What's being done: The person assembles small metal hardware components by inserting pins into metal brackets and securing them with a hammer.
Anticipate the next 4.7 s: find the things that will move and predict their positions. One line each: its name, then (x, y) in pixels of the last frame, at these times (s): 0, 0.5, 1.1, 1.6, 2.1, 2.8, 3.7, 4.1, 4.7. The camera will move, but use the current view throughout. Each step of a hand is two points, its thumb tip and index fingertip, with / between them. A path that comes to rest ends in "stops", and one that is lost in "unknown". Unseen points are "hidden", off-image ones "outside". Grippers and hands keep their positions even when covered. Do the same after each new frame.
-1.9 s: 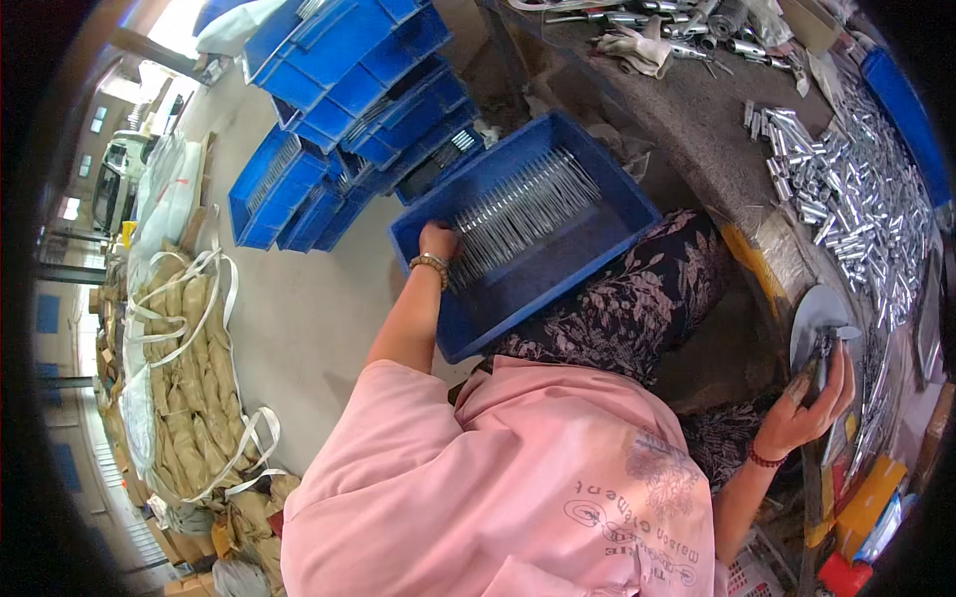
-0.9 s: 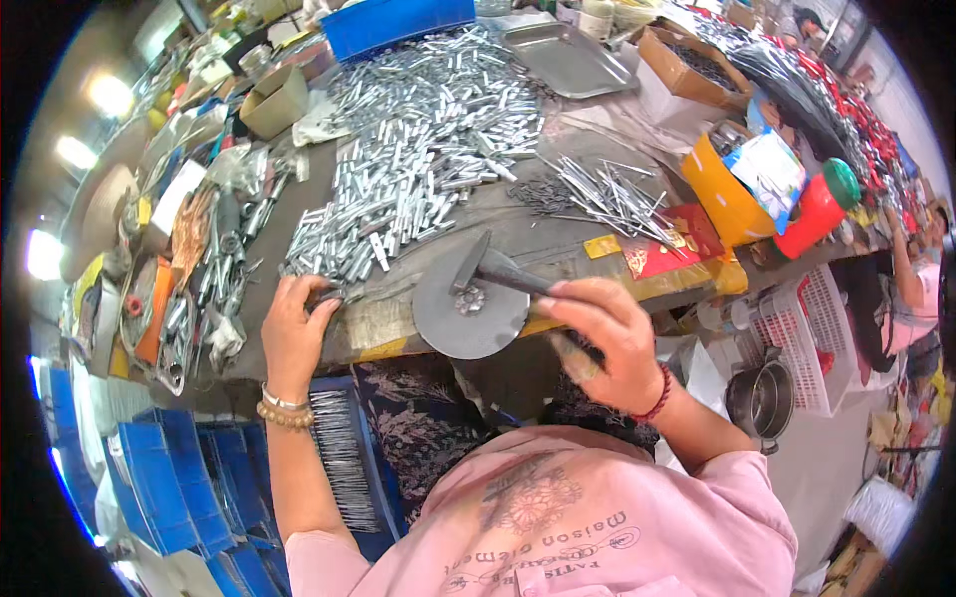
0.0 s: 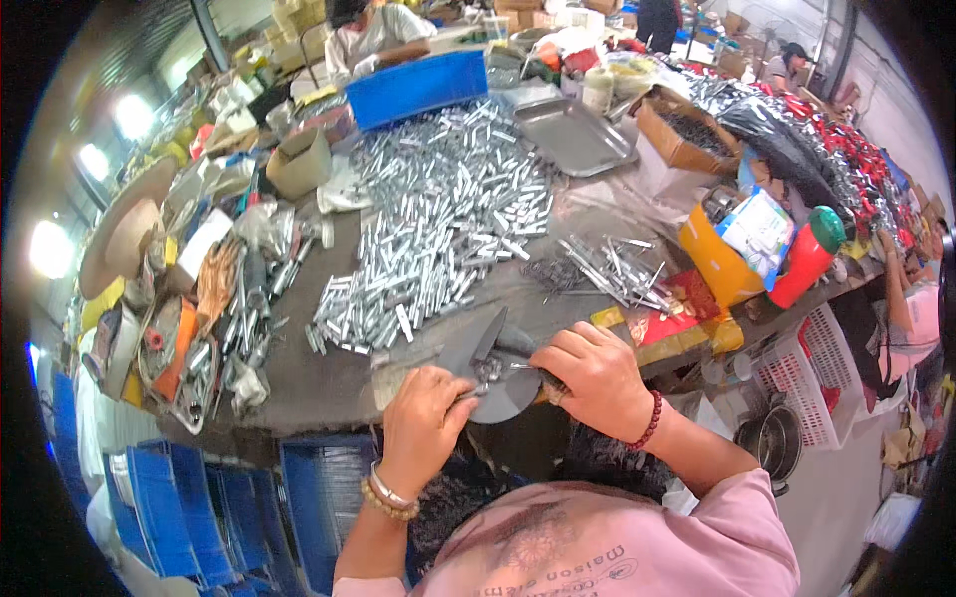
thin steel rod: (515, 375) (500, 386) (498, 388) (521, 382) (522, 382) hidden hidden hidden hidden
right hand: (552, 378)/(543, 362) (536, 390)/(520, 382) (523, 389)/(509, 385) (563, 303)/(564, 287) (540, 342)/(534, 318) (480, 408)/(448, 368) (501, 384)/(455, 361) (483, 395)/(456, 380) (502, 374)/(464, 357)

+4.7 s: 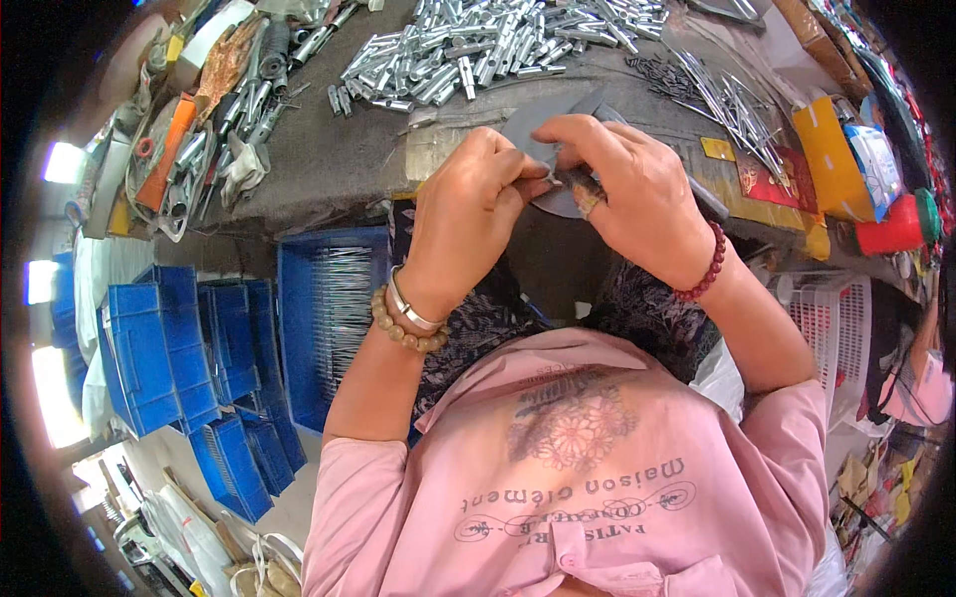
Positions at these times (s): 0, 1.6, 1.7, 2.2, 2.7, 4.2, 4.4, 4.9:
silver cylindrical socket: (545, 173) (508, 191) (520, 186) (525, 182) (524, 181) (545, 193) (528, 194) (334, 344)
thin steel rod: hidden (544, 192) (557, 189) (555, 186) (554, 184) (562, 245) (555, 250) (358, 347)
left hand: (526, 188)/(527, 175) (521, 198)/(518, 184) (515, 198)/(512, 186) (510, 196)/(507, 184) (511, 192)/(507, 182) (535, 219)/(506, 176) (545, 223)/(509, 181) (349, 348)/(332, 347)
right hand: (583, 173)/(544, 133) (599, 172)/(592, 130) (583, 177)/(586, 133) (579, 192)/(590, 139) (581, 188)/(588, 141) (584, 290)/(562, 261) (577, 290)/(553, 258) (550, 284)/(520, 260)

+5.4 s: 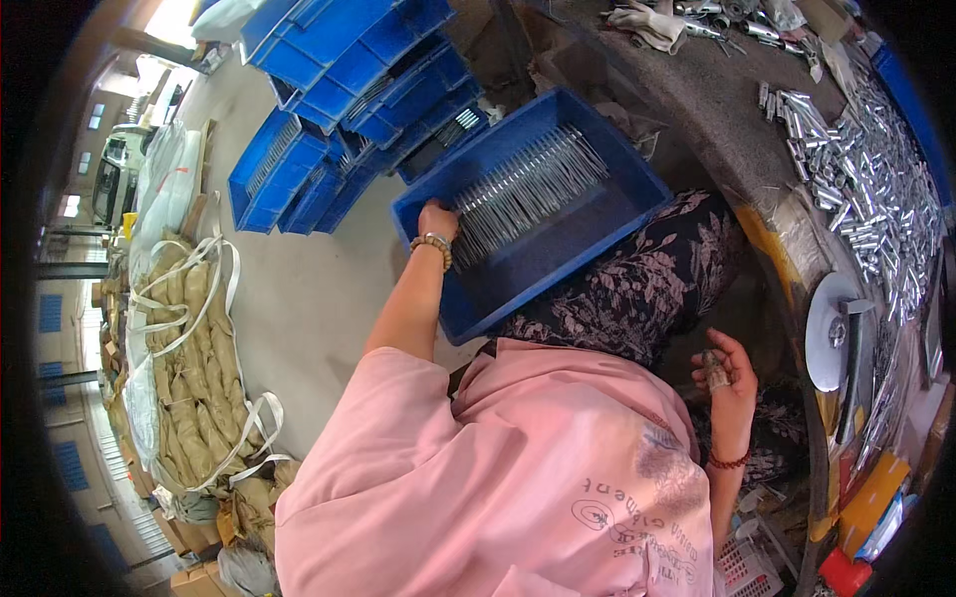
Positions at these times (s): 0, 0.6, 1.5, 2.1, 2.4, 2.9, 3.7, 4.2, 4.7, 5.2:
silver cylindrical socket: hidden hidden (807, 187) (811, 239) (805, 294) (806, 300) (812, 318) (802, 320) stops
thin steel rod: hidden hidden hidden hidden hidden (875, 379) (826, 353) (816, 347) (814, 354) (813, 359)
left hand: (439, 215)/(434, 209) (538, 101)/(536, 108) (804, 198)/(809, 186) (801, 247)/(811, 235) (792, 294)/(803, 281) (797, 304)/(807, 293) (805, 319)/(812, 309) (795, 317)/(807, 308) (792, 317)/(806, 312) (787, 319)/(799, 312)
right hand: (707, 364)/(706, 331) (690, 367)/(697, 337) (817, 443)/(837, 425) (845, 417)/(861, 408) (855, 425)/(866, 409) (847, 421)/(865, 408) (824, 392)/(827, 381) (815, 380)/(823, 369) (816, 372)/(818, 362) (867, 378)/(874, 364)

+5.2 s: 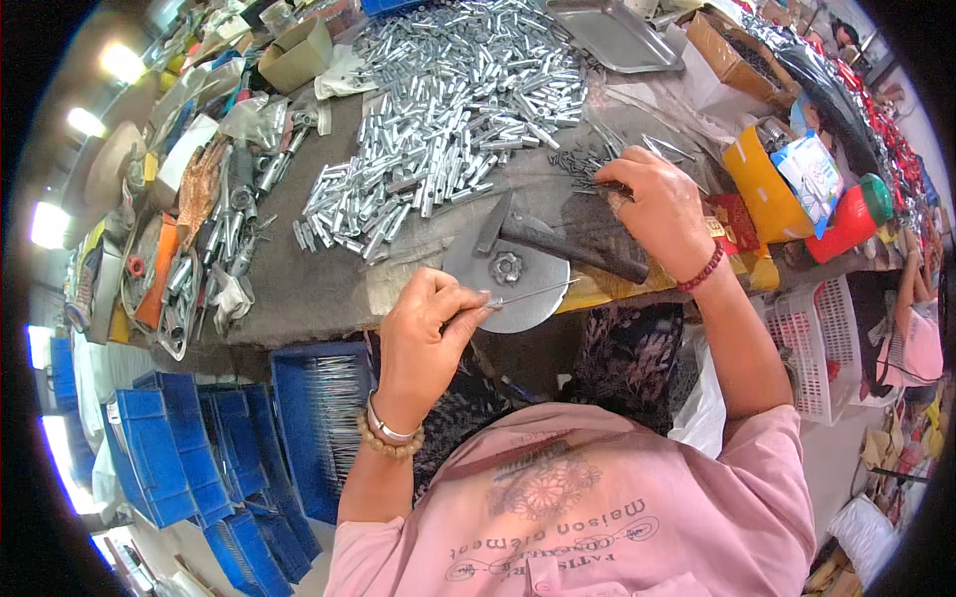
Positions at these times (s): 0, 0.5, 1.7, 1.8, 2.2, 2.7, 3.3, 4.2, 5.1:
small dark hammer: (556, 245) (556, 245) (556, 245) (556, 245) (556, 245) (562, 250) (541, 293) (528, 239) (571, 237)
thin steel rod: (539, 291) (525, 301) hidden hidden hidden (542, 291) (543, 288) (507, 292) (540, 294)
left hand: (481, 316)/(480, 300) (474, 320)/(467, 311) (485, 309)/(482, 296) (487, 311)/(482, 298) (488, 309)/(479, 300) (485, 309)/(480, 298) (482, 312)/(479, 301) (466, 303)/(482, 282) (481, 305)/(497, 283)
right hand: (612, 197)/(601, 183) (564, 199)/(565, 189) (533, 296)/(497, 251) (533, 296)/(496, 253) (524, 307)/(481, 269) (598, 287)/(566, 236) (605, 325)/(552, 291) (533, 299)/(538, 283) (586, 294)/(578, 278)

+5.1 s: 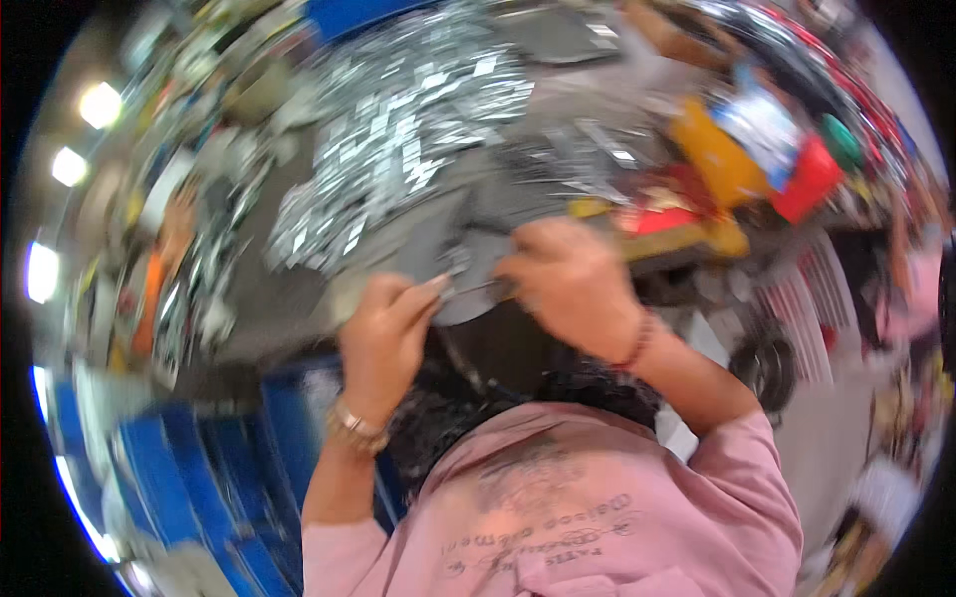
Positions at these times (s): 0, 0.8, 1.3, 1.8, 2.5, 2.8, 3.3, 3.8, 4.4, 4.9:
small dark hammer: (496, 227) (475, 285) (472, 279) (475, 251) (482, 238) stops
silver cylindrical socket: (445, 293) (437, 300) (436, 300) (437, 302) (437, 307) (425, 319) (326, 480) (353, 512) hidden hidden
thin steel rod: (476, 288) (470, 287) (466, 287) (477, 283) (470, 342) (461, 357) (350, 480) (379, 514) hidden hidden
left hand: (425, 309)/(435, 285) (429, 313)/(419, 303) (430, 315)/(420, 305) (426, 316)/(418, 305) (430, 333)/(402, 295) (443, 339)/(410, 305) (338, 480)/(326, 478) (351, 513)/(353, 516) (262, 391)/(258, 389) (328, 264)/(316, 244)
right hand: (522, 279)/(509, 265) (560, 298)/(500, 268) (548, 296)/(488, 270) (531, 282)/(477, 240) (505, 381)/(481, 360) (495, 388)/(470, 370) (499, 365)/(472, 353) (503, 362)/(477, 354) (500, 379)/(474, 368) (548, 310)/(528, 285)

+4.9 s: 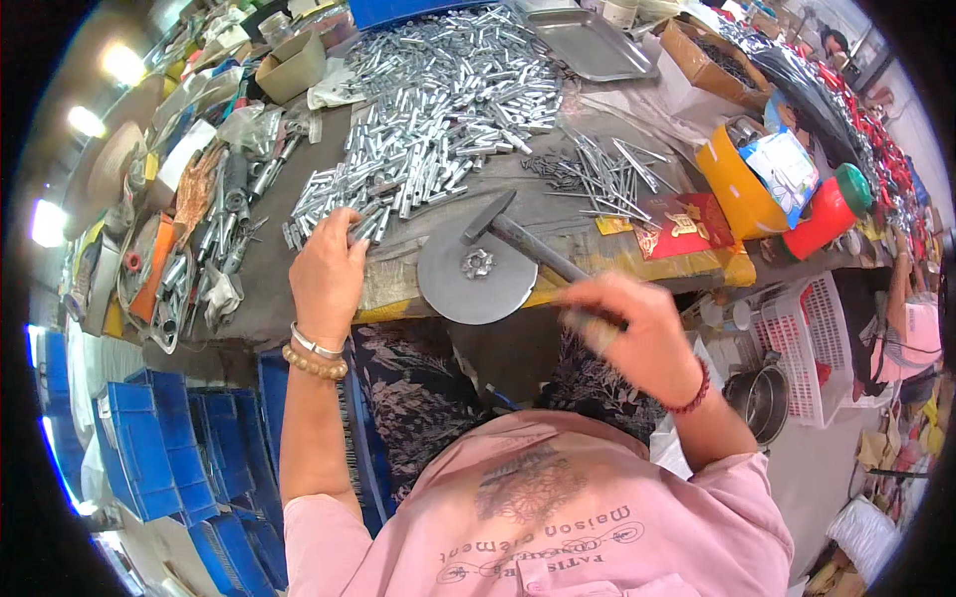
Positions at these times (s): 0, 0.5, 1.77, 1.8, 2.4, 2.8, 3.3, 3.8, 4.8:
silver cylindrical socket: (358, 230) (411, 263) (466, 295) (466, 295) (464, 299) (465, 298) (469, 295) stops
thin steel rod: hidden (626, 222) (492, 289) (492, 289) (503, 288) (510, 284) (507, 284) (493, 289) (516, 287)
left hand: (362, 242)/(353, 220) (416, 268)/(414, 239) (455, 307)/(449, 294) stops
right hand: (578, 322)/(564, 295) (621, 229)/(616, 209) (524, 289)/(511, 285) (524, 288)/(511, 285) (542, 265)/(522, 250) (580, 185)/(562, 176) (533, 250)/(517, 239) (496, 280)/(451, 227) (563, 259)/(536, 214)

